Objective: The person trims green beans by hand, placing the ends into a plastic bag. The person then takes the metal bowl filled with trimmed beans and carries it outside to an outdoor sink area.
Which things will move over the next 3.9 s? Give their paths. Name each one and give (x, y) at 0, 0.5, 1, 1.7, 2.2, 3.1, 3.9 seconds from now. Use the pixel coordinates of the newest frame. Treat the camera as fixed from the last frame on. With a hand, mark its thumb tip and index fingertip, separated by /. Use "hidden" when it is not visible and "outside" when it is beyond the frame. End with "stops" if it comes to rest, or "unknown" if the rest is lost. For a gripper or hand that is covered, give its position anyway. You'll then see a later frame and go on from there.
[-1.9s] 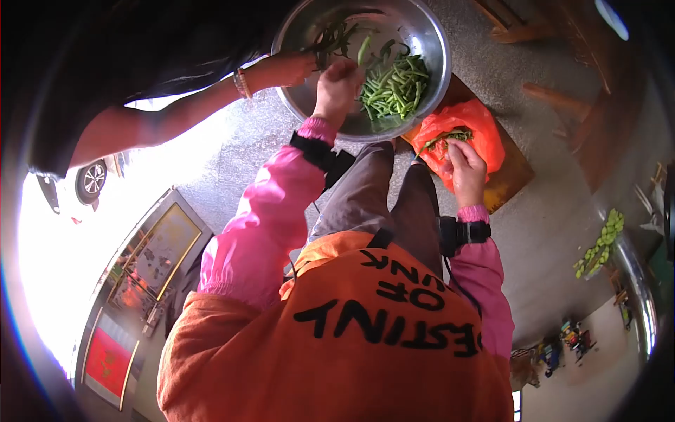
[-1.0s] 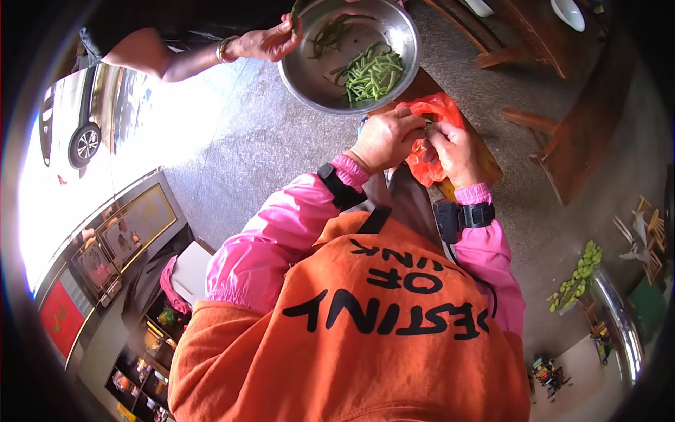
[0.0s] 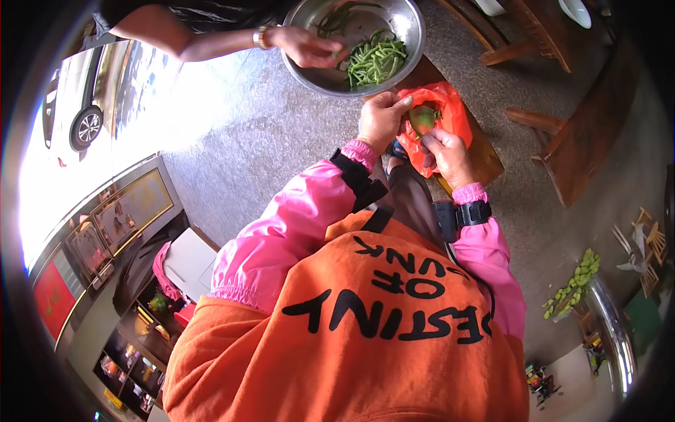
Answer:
green bean: (413, 123) (434, 142) (418, 140) (409, 127) (405, 116) (389, 72) (386, 66)
left hand: (409, 102)/(407, 108) (421, 155)/(431, 143) (419, 121)/(422, 121) (401, 107)/(401, 107) (397, 98)/(395, 99) (377, 63)/(380, 59) (376, 55)/(378, 54)
right hand: (425, 138)/(422, 146) (433, 147)/(434, 150) (433, 137)/(430, 142) (416, 137)/(414, 144) (412, 125)/(410, 134) (419, 106)/(416, 108) (409, 61)/(404, 64)

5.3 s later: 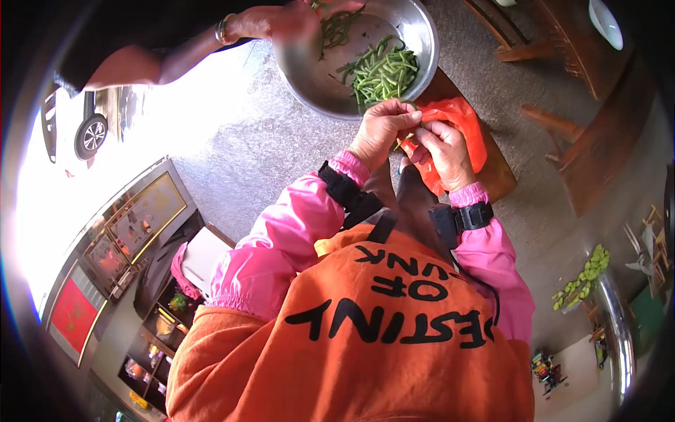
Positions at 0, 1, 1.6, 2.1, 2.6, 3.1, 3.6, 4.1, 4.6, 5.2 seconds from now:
green bean: (415, 128) (449, 161) (453, 161) (445, 154) (431, 145) hidden hidden hidden hidden hidden
green bean: hidden hidden hidden hidden hidden hidden hidden hidden (437, 153) (450, 171)
left hand: (416, 112)/(415, 113) (440, 166)/(435, 158) (453, 166)/(449, 167) (441, 151)/(444, 148) (428, 131)/(430, 131) (370, 85)/(368, 79) (346, 38)/(347, 23) (353, 28)/(358, 18) (422, 152)/(436, 145) (449, 172)/(447, 168)
right hand: (420, 131)/(414, 137) (461, 168)/(456, 162) (459, 164)/(459, 163) (452, 156)/(450, 155) (442, 160)/(443, 169) (441, 162)/(439, 158) (442, 165)/(440, 163) (439, 162)/(435, 161) (446, 149)/(440, 148) (457, 169)/(454, 173)

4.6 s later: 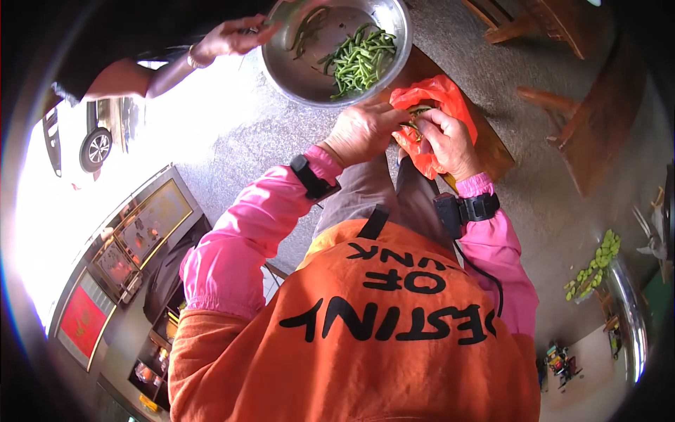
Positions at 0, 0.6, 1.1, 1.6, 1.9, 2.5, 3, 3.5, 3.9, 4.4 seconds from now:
green bean: (411, 126) (429, 145) (410, 147) (430, 139) (417, 139) (388, 120) hidden hidden hidden hidden
left hand: (395, 126)/(408, 116) (427, 145)/(425, 141) (402, 116)/(401, 119) (401, 127)/(404, 127) (393, 119)/(396, 122) (372, 109)/(374, 111) (342, 70)/(335, 63) (306, 38)/(302, 30) (298, 51)/(297, 49) (381, 116)/(382, 111)
right hand: (420, 120)/(416, 121) (437, 142)/(433, 146) (428, 163)/(428, 173) (430, 150)/(424, 150) (437, 148)/(435, 137) (433, 117)/(423, 119) (397, 77)/(397, 69) (413, 127)/(411, 124) (401, 116)/(397, 115) (395, 142)/(392, 138)

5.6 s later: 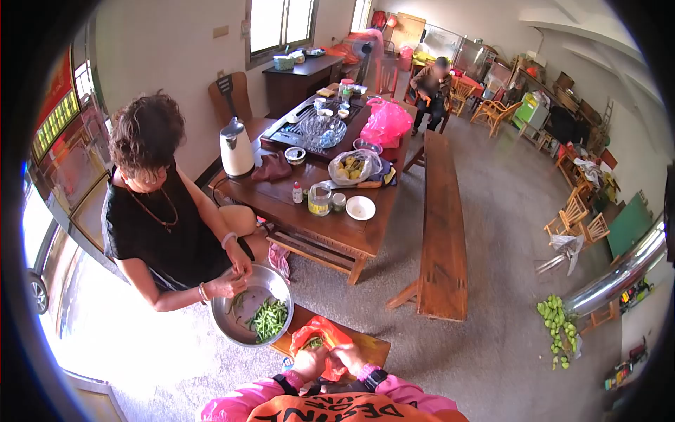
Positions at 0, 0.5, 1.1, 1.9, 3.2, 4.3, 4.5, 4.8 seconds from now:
left hand: (325, 356)/(326, 354) (294, 318)/(297, 318) (295, 329)/(297, 330) (291, 338)/(294, 338) (244, 314)/(243, 312) (266, 321)/(265, 320) (246, 309)/(243, 307) (244, 299)/(238, 298)
right hand: (333, 351)/(329, 355) (326, 345)/(327, 346) (309, 352)/(310, 358) (304, 345)/(303, 339) (297, 331)/(296, 331) (325, 350)/(324, 350) stops

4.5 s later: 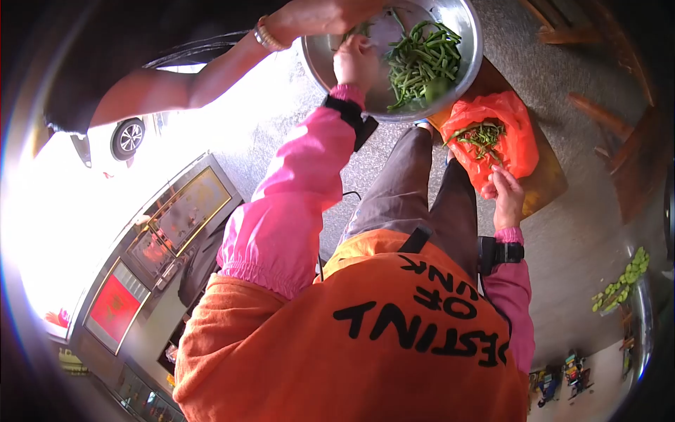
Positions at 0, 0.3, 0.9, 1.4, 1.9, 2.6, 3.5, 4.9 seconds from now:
green bean: hidden hidden (417, 91) (475, 153) (493, 174) (483, 189) hidden hidden
left hand: (373, 47)/(367, 43) (370, 26)/(357, 23) (418, 85)/(416, 88) (477, 175)/(471, 174) (491, 189)/(486, 190) (478, 200)/(472, 190) (440, 132)/(439, 111) (474, 156)/(475, 160)
right hand: (497, 172)/(494, 167) (492, 171)/(490, 166) (488, 149)/(478, 146) (484, 182)/(477, 180) (492, 201)/(486, 200) (492, 204)/(488, 202) (507, 178)/(501, 180) (505, 186)/(500, 190)

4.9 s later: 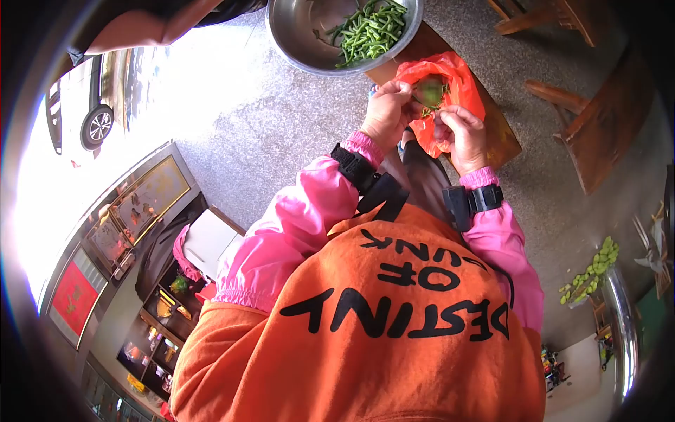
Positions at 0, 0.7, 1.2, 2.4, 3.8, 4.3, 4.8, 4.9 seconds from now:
small green bean scraps: hidden hidden hidden hidden hidden (323, 33) (425, 117) (428, 123)
left hand: (409, 87)/(411, 90) (348, 39)/(348, 41) (330, 34)/(327, 34) (335, 24)/(334, 19) (325, 34)/(320, 34) (327, 40)/(323, 35) (415, 121)/(414, 113) (421, 126)/(420, 119)
right hand: (443, 113)/(438, 116) (444, 118)/(443, 120) (436, 114)/(434, 117) (439, 115)/(437, 117) (447, 133)/(444, 136) (453, 132)/(450, 133) (438, 120)/(433, 119) (437, 126)/(434, 125)

